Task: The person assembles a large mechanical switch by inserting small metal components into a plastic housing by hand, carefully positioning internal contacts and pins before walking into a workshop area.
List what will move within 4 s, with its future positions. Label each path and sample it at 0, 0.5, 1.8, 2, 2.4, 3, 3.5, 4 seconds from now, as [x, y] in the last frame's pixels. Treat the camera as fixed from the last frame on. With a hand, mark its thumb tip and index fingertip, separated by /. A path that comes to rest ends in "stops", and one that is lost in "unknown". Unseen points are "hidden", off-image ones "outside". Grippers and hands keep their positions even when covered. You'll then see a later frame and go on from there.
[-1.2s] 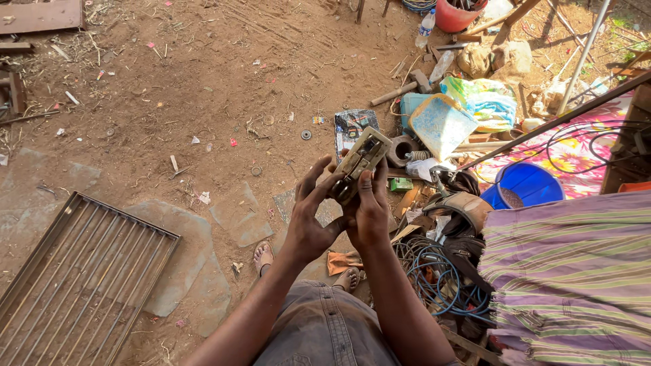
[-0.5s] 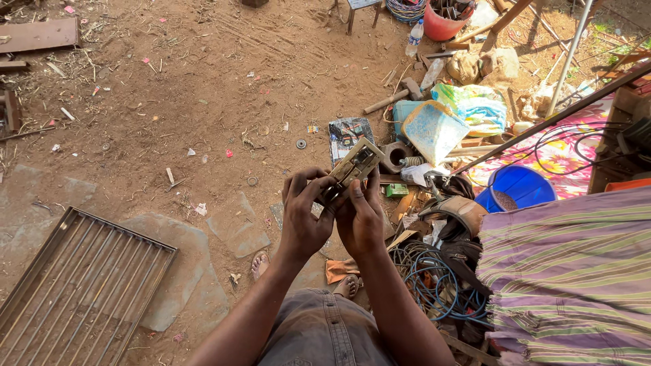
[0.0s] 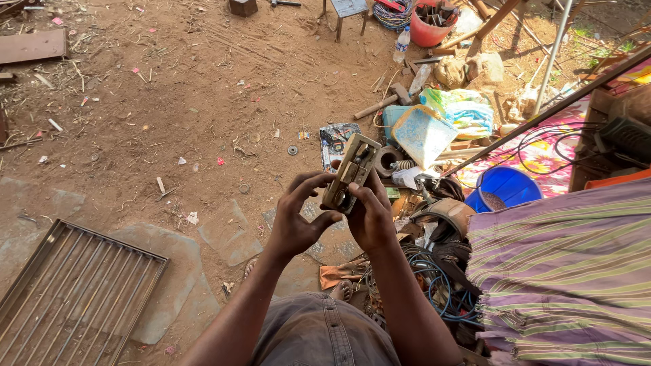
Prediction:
large beige mechanical switch: [351, 173] [353, 194] outside outside outside outside outside outside
left hand: [345, 219]/[332, 177] [348, 171]/[370, 149] outside outside outside outside outside outside
right hand: [352, 188]/[351, 157] [357, 208]/[366, 159] outside outside outside outside outside outside

